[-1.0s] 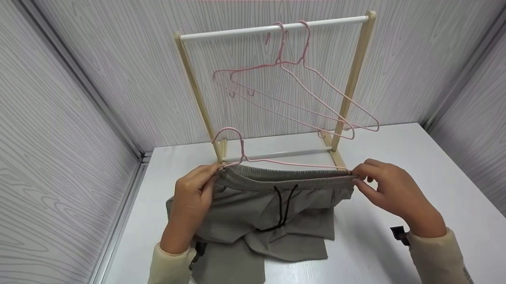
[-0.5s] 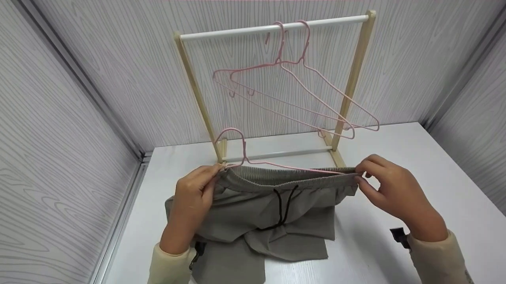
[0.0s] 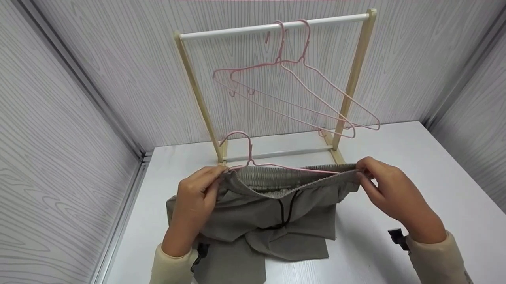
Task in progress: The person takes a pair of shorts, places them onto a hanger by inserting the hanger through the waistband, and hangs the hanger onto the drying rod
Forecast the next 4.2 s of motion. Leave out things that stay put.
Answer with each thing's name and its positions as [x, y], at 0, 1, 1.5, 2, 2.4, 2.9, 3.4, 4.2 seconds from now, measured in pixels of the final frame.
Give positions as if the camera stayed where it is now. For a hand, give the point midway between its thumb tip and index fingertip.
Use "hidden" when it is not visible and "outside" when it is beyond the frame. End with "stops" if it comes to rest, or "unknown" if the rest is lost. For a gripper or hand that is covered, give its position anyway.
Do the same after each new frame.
gray-green drawstring shorts: [267, 215] [268, 224] [269, 229] [270, 232] [273, 234] [274, 237] [277, 239] [278, 240]
pink wire hanger: [251, 161] [255, 161] [263, 164] [266, 165] [269, 168] [275, 170] [279, 173] [280, 172]
left hand: [222, 168] [225, 168] [233, 171] [237, 172] [242, 175] [247, 177] stops
right hand: [353, 170] [340, 168] [332, 174] [328, 176] [326, 176] [323, 180] [320, 179] [325, 178]

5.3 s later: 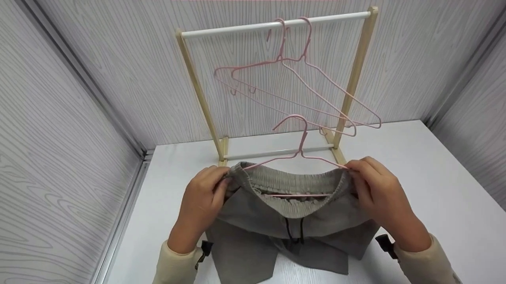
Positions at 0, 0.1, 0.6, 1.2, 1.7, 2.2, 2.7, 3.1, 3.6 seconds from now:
gray-green drawstring shorts: [283, 229] [284, 229] [283, 227] [284, 220] [286, 216] [284, 212] [284, 212] [287, 214] [289, 215]
pink wire hanger: [300, 151] [301, 151] [298, 148] [303, 141] [307, 138] [296, 133] [294, 130] stops
left hand: [229, 172] [228, 171] [223, 167] [221, 166] [221, 167] [209, 164] [211, 164] [211, 164] [201, 172]
right hand: [344, 165] [344, 165] [344, 162] [356, 160] [362, 158] [361, 156] [367, 154] stops

